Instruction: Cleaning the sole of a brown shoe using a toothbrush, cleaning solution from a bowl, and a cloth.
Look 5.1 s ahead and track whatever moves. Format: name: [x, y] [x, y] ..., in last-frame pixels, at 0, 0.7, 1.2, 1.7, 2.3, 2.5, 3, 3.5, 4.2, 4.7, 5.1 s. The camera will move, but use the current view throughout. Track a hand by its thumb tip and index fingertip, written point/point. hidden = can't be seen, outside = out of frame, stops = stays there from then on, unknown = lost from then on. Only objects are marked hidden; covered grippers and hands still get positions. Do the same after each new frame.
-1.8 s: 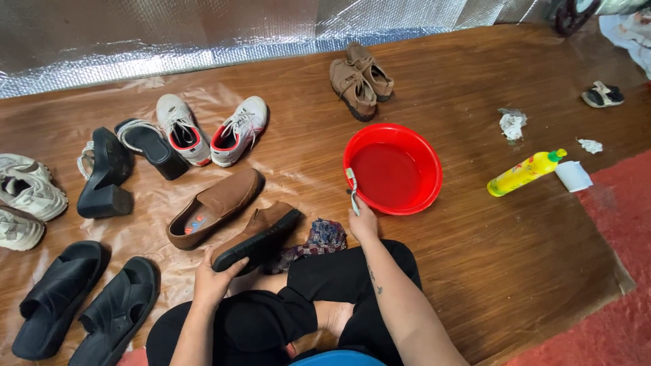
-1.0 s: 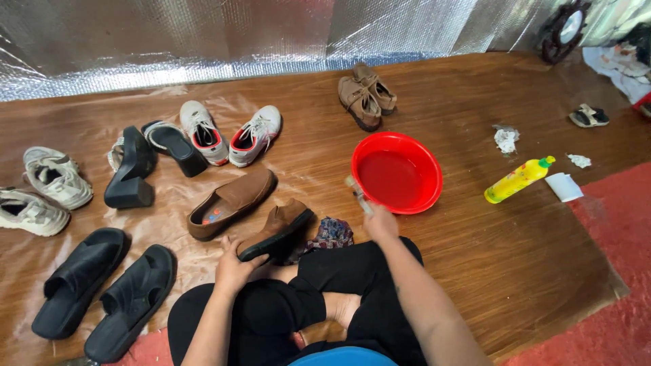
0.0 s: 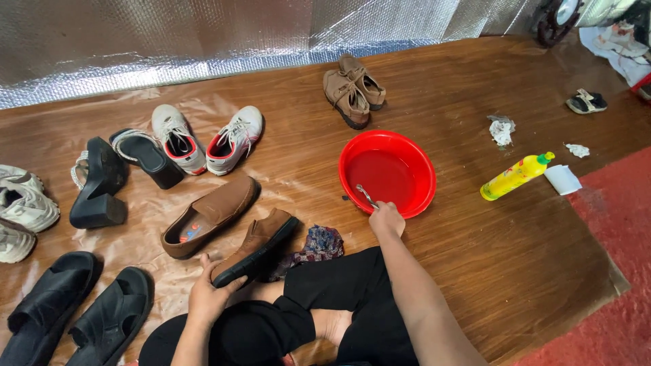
white and green toothbrush: [370, 200] [369, 201] [370, 200] [370, 193] [364, 208] [363, 196] [366, 191] [376, 187] [368, 190] [376, 186] [376, 188]
right hand: [378, 209]/[377, 205] [375, 209]/[376, 204] [376, 208]/[378, 204] [376, 205]/[379, 197] [361, 229]/[369, 232] [362, 216]/[365, 225] [364, 211]/[368, 220] [369, 205]/[373, 215] [366, 210]/[370, 216] [371, 207]/[375, 217] [372, 208]/[372, 220]

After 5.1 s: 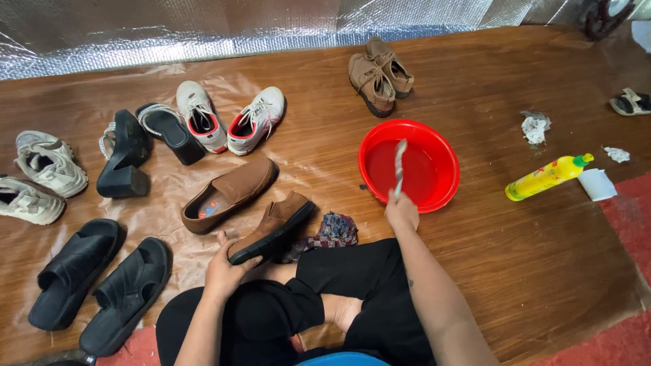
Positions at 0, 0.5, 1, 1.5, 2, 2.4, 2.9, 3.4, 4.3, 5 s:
white and green toothbrush: [399, 171] [386, 175] [332, 193] [274, 237] [319, 209] [324, 207] [315, 207] [308, 207] [316, 207] [322, 206]
left hand: [259, 262]/[239, 243] [261, 256]/[239, 238] [247, 238]/[229, 232] [261, 239]/[238, 232] [259, 237]/[236, 232] stops
right hand: [393, 191]/[391, 203] [384, 196]/[387, 204] [348, 210]/[343, 209] [293, 253]/[290, 259] [330, 224]/[331, 225] [332, 219]/[333, 220] [325, 219]/[325, 224] [323, 220]/[321, 226] [324, 218]/[326, 226] [329, 216]/[332, 224]

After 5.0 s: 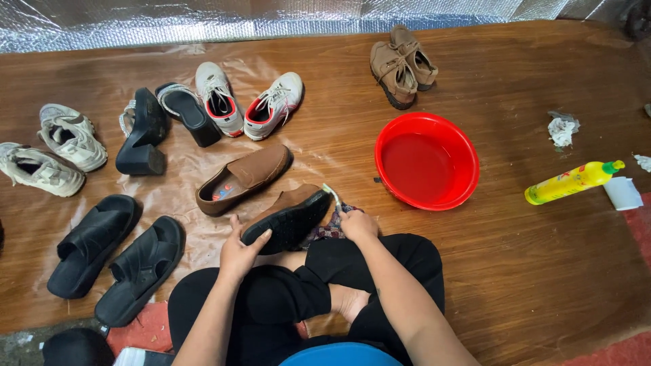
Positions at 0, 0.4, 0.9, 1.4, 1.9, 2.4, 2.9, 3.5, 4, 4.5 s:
brown loafer with black sole: [287, 218] [285, 218] [281, 218] [284, 219] [320, 206] [298, 207] [276, 218] [278, 226] stops
white and green toothbrush: [337, 201] [316, 210] [336, 202] [353, 194] [372, 180] [331, 180] [319, 227] [307, 245] [309, 238] [326, 211]
left hand: [273, 227]/[247, 220] [267, 225]/[240, 220] [255, 223]/[236, 219] [266, 230]/[244, 220] [287, 252]/[271, 220] [311, 219]/[275, 179] [291, 231]/[235, 199] [295, 247]/[245, 216] [299, 245]/[248, 221] [292, 250]/[239, 221]
right hand: [343, 212]/[346, 220] [327, 224]/[333, 235] [338, 213]/[342, 223] [339, 205]/[345, 216] [358, 188]/[364, 185] [310, 218]/[321, 196] [338, 250]/[332, 239] [323, 255]/[319, 254] [326, 256]/[319, 244] [339, 229]/[337, 223]

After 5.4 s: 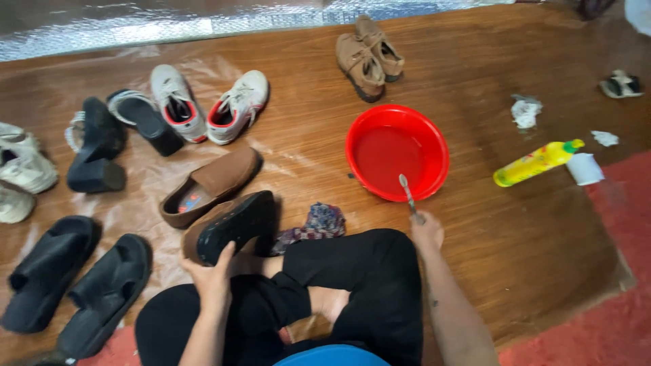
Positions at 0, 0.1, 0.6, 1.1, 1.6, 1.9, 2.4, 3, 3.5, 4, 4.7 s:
brown loafer with black sole: [232, 228] [229, 230] [236, 230] [241, 229] [237, 226] [252, 227] [265, 225] [276, 247] [287, 245] [285, 248] [293, 257]
purple patterned cloth: [318, 225] [318, 225] [318, 225] [318, 225] [304, 226] [299, 210] [282, 215] [288, 263] [294, 257] [303, 290] [290, 230]
left hand: [230, 248]/[187, 245] [229, 250]/[185, 245] [209, 252]/[192, 241] [203, 239]/[205, 234] [193, 239]/[200, 223] [217, 236]/[207, 218] [246, 239]/[222, 223] [255, 257]/[271, 261] [271, 263]/[285, 273] [259, 263]/[280, 265] [279, 270]/[285, 289]
right hand: [412, 218]/[418, 213] [407, 226]/[411, 222] [404, 227]/[409, 228] [376, 212]/[380, 204] [313, 232]/[316, 224] [316, 235]/[318, 215] [253, 252]/[254, 244] [264, 224]/[268, 227] [282, 258]/[277, 241] [305, 251]/[302, 244] [279, 202]/[283, 189]

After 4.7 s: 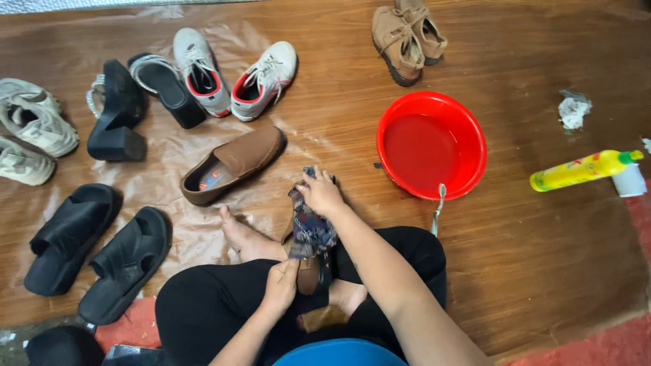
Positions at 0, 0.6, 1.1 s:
brown loafer with black sole: [310, 247] [307, 229] [308, 226]
purple patterned cloth: [311, 222] [312, 271] [315, 265]
right hand: [299, 187]/[303, 174] [311, 269]/[306, 255] [294, 227]/[295, 205]

